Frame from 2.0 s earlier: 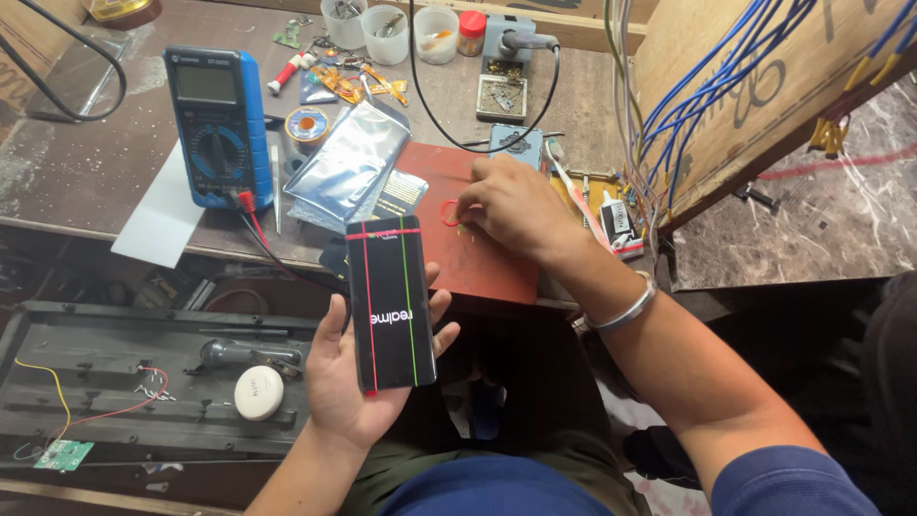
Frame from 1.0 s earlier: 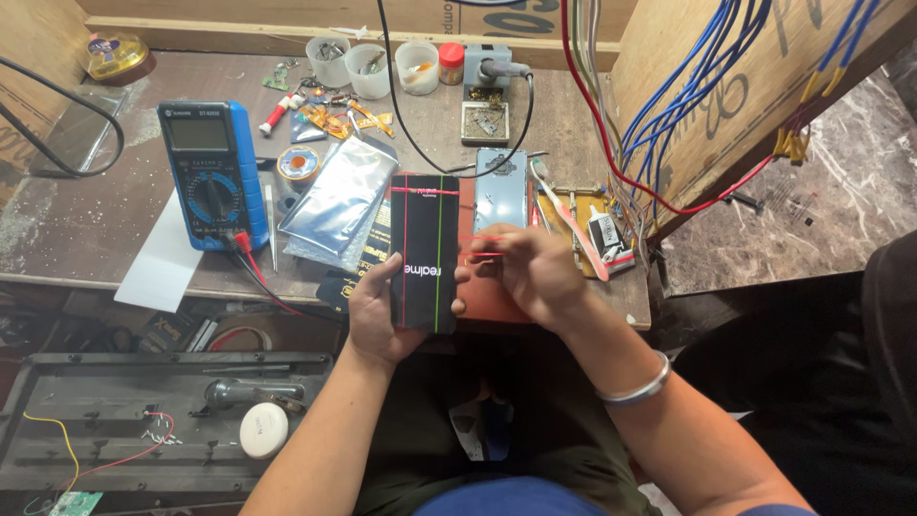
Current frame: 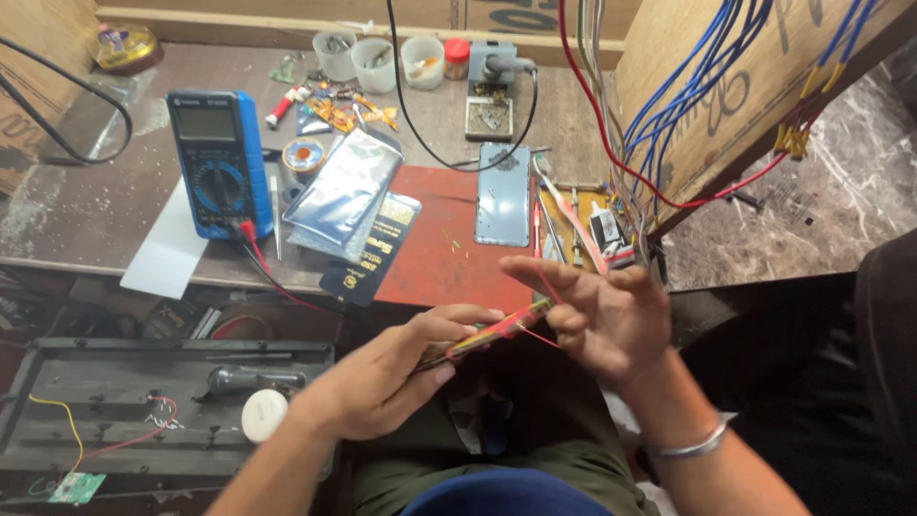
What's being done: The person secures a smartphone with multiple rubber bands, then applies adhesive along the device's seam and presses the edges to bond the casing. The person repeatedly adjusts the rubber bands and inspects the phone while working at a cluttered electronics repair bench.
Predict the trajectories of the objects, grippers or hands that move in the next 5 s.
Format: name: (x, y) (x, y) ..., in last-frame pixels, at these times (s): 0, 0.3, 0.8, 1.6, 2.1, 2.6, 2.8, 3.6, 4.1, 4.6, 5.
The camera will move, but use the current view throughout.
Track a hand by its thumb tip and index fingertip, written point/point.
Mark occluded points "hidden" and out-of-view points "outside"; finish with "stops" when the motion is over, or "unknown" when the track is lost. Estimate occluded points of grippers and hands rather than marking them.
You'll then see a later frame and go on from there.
black realme smartphone: (480, 338) (461, 334) (469, 330) (447, 320) (465, 313) (468, 302) (466, 302) (461, 312) (470, 325) (453, 290) (466, 293)
red rubber band: hidden hidden hidden (449, 253) (467, 247) (461, 239) (457, 240) (455, 248) (468, 259) (421, 243) (402, 299)
red rubber band: (519, 324) (483, 324) (470, 318) (449, 301) (460, 293) (459, 287) (457, 289) (463, 296) (473, 308) (452, 279) (456, 294)
left hand: (446, 373)/(470, 336) (446, 355)/(467, 307) (447, 343)/(469, 303) (387, 306)/(449, 280) (408, 307)/(464, 283) (430, 290)/(471, 272) (427, 296)/(468, 271) (424, 295)/(463, 279) (435, 302)/(470, 286) (428, 300)/(442, 261) (336, 315)/(434, 276)
right hand: (627, 274)/(531, 259) (535, 376)/(469, 299) (546, 277)/(538, 253) (493, 315)/(494, 305) (480, 294)/(479, 273) (484, 284)/(482, 260) (484, 283)/(479, 262) (513, 258)/(507, 238) (511, 254)/(501, 241) (522, 274)/(519, 246) (525, 278)/(534, 239)

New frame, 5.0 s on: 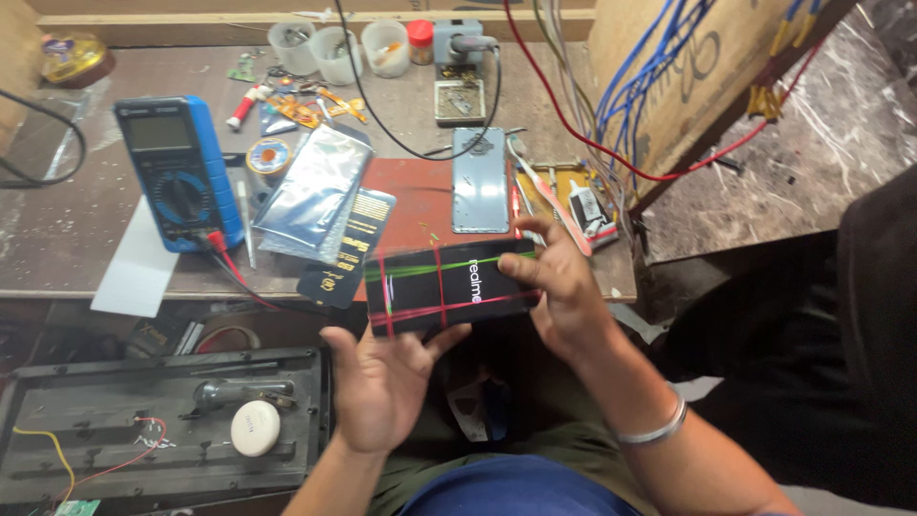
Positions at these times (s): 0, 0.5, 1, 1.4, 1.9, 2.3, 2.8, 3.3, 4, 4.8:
black realme smartphone: (451, 285) (451, 362) (371, 212) (392, 202) (386, 185) (392, 192) (410, 203) (406, 214) (420, 206) (468, 197)
red rubber band: (387, 297) (430, 421) (399, 277) (412, 257) (407, 239) (413, 245) (421, 261) (417, 278) (426, 272) (427, 249)
red rubber band: (441, 287) (449, 385) (386, 235) (398, 216) (392, 199) (398, 207) (413, 219) (410, 234) (423, 231) (447, 217)
left hand: (318, 320)/(418, 270) (436, 378)/(468, 339) (354, 216)/(400, 195) (326, 186)/(411, 166) (330, 167)/(412, 148) (353, 183)/(419, 155) (372, 205)/(434, 180) (367, 226)/(426, 203) (389, 229)/(408, 193) (473, 253)/(421, 189)
right hand: (510, 264)/(518, 224) (463, 318)/(447, 253) (707, 294)/(706, 293) (733, 283)/(717, 291) (639, 379)/(636, 363) (607, 349)/(590, 354) (472, 199)/(481, 180) (468, 229)/(463, 221) (480, 219)/(475, 206) (482, 215)/(484, 187)

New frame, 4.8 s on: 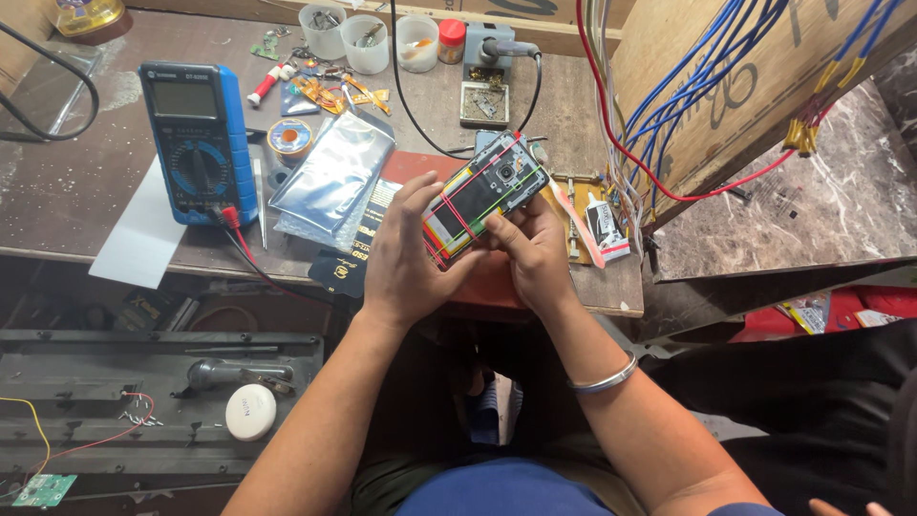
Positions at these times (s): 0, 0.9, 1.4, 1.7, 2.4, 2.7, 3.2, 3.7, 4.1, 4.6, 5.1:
black realme smartphone: (480, 199) (484, 200) (485, 201) (484, 200) (409, 154) (393, 165) (387, 171) (388, 174) (392, 174) (412, 179) (410, 183)
red rubber band: (436, 247) hidden hidden hidden hidden (417, 236) (410, 239) (411, 241) (414, 240) (424, 247) (418, 251)
red rubber band: (458, 216) (457, 217) (461, 226) (461, 229) (424, 201) (407, 188) (398, 195) (399, 197) (403, 195) (418, 202) (412, 205)
left hand: (480, 255)/(437, 186) (473, 257)/(456, 215) (472, 257)/(454, 203) (470, 255)/(453, 203) (410, 217)/(400, 161) (369, 197)/(407, 157) (344, 200)/(412, 164) (348, 198)/(411, 163) (354, 194)/(421, 168) (362, 195)/(435, 171) (358, 195)/(435, 183)
right hand: (491, 218)/(495, 190) (471, 220)/(485, 193) (476, 226)/(490, 194) (476, 225)/(487, 193) (540, 223)/(546, 221) (512, 248)/(530, 258) (582, 232)/(578, 230) (542, 249)/(550, 234) (549, 226)/(555, 221) (540, 236)/(536, 221) (545, 237)/(552, 227)

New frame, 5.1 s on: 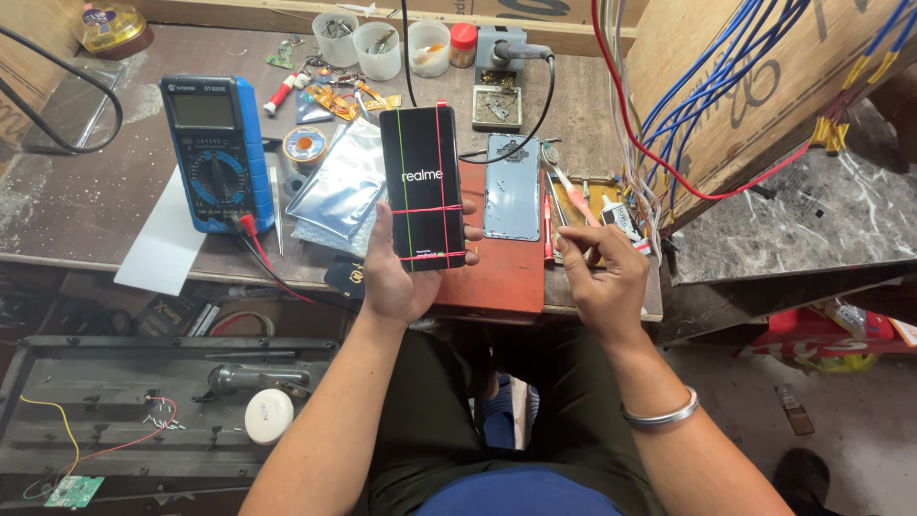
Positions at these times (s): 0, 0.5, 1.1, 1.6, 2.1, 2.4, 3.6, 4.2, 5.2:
black realme smartphone: (423, 188) (429, 185) (418, 193) (406, 190) (407, 191) (404, 192) (394, 189) (393, 192) (443, 228)
red rubber band: (431, 255) (444, 251) (446, 245) (441, 240) (443, 244) (441, 244) (422, 254) (420, 255) (453, 304)
red rubber band: (426, 209) (437, 204) (431, 203) (419, 201) (422, 203) (420, 204) (407, 212) (402, 214) (458, 256)
left hand: (372, 200)/(448, 187) (395, 201)/(446, 169) (390, 213)/(434, 176) (377, 211)/(418, 172) (381, 213)/(414, 172) (380, 214)/(413, 171) (340, 207)/(407, 166) (350, 201)/(407, 166) (428, 246)/(469, 186)
right hand: (560, 239)/(566, 230) (543, 249)/(542, 247) (463, 261)/(473, 248) (461, 264)/(462, 246) (462, 273)/(456, 252) (465, 266)/(462, 247) (734, 259)/(740, 251) (709, 198)/(716, 190) (515, 239)/(514, 248)

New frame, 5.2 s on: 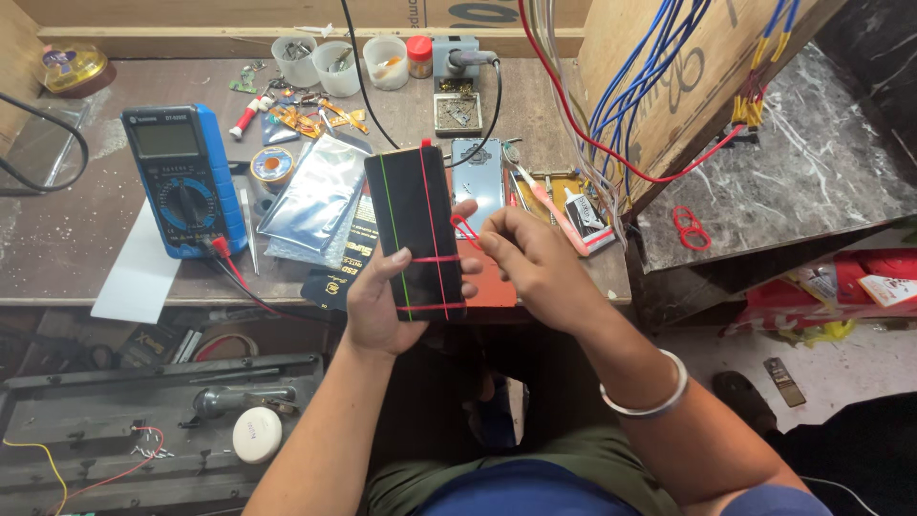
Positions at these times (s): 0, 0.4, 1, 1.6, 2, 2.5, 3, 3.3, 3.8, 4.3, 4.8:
black realme smartphone: (415, 234) (419, 252) (426, 269) (467, 311) (467, 311) (467, 317) (495, 353) (485, 356) (497, 322) (460, 329) (447, 332)
red rubber band: (431, 307) (437, 324) (432, 345) (427, 374) (444, 376) (448, 396) hidden hidden hidden (448, 404) (445, 410)
red rubber band: (433, 259) (440, 275) (436, 293) (463, 340) (475, 338) (462, 346) hidden hidden hidden (467, 356) (445, 359)
red rubber band: (467, 231) (465, 226) (475, 257) (467, 274) (460, 289) (484, 304) (513, 316) (514, 328) (487, 317) (461, 307) (447, 310)
left hand: (402, 253)/(437, 192) (409, 268)/(437, 215) (406, 279)/(461, 255) (450, 313)/(474, 269) (461, 307)/(492, 273) (432, 316)/(474, 273) (456, 394)/(481, 343) (441, 390)/(481, 343) (459, 380)/(469, 323) (439, 332)/(466, 294) (380, 300)/(479, 314)
right hand: (488, 238)/(488, 248) (484, 228)/(489, 235) (489, 242)/(478, 259) (580, 169)/(496, 203) (509, 331)/(474, 301) (579, 323)/(567, 334) (601, 277)/(526, 285) (563, 394)/(500, 310) (484, 410)/(477, 312) (549, 304)/(556, 282) (488, 342)/(499, 314)

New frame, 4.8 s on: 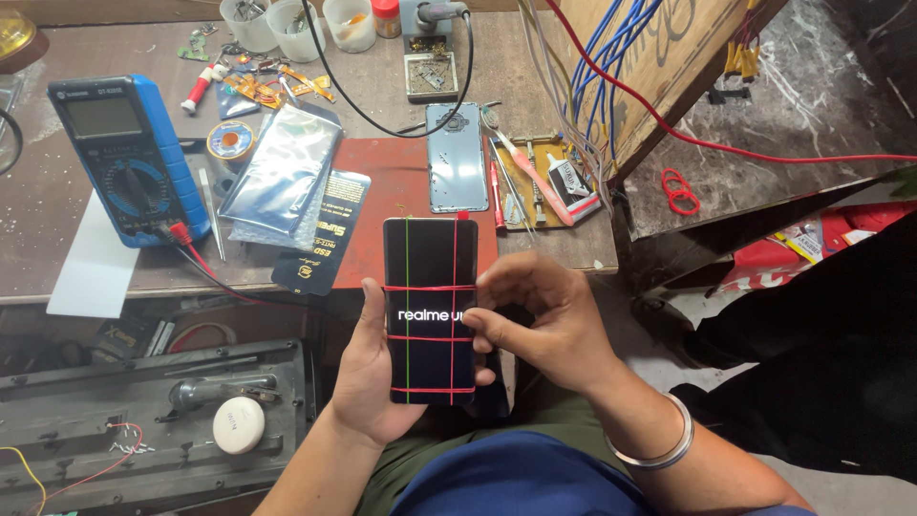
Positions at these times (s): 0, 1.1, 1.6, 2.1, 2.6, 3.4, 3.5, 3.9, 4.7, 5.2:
black realme smartphone: (431, 311) (425, 311) (429, 306) (397, 269) (352, 187) (394, 205) (397, 205) (402, 214) (393, 239) (435, 296)
red rubber band: (433, 390) (429, 389) (434, 382) (417, 345) (376, 253) (405, 267) (407, 268) (411, 278) (392, 306) (396, 348)
red rubber band: (430, 338) (426, 336) (430, 330) (403, 292) (360, 209) (397, 222) (400, 224) (404, 233) (391, 259) (424, 313)
red rubber band: (430, 288) (424, 289) (429, 284) (391, 250) (347, 169) (392, 185) (393, 185) (399, 193) (394, 217) (450, 281)
red rubber band: hidden hidden hidden hidden hidden (711, 140) (712, 140) (626, 162) (454, 206) (438, 228)
left hand: (360, 282)/(464, 291) (374, 277)/(456, 287) (375, 275)/(461, 285) (320, 259)/(417, 246) (303, 175)/(372, 151) (340, 176)/(412, 160) (346, 176)/(414, 160) (358, 184)/(418, 155) (352, 200)/(418, 187) (421, 243)/(467, 248)
right hand: (474, 318)/(484, 290) (469, 316)/(476, 297) (473, 306)/(479, 288) (533, 262)/(533, 254) (681, 175)/(690, 167) (713, 103)/(737, 104) (722, 113)/(767, 94) (555, 208)/(581, 174) (473, 183)/(486, 171) (468, 233)/(442, 203)

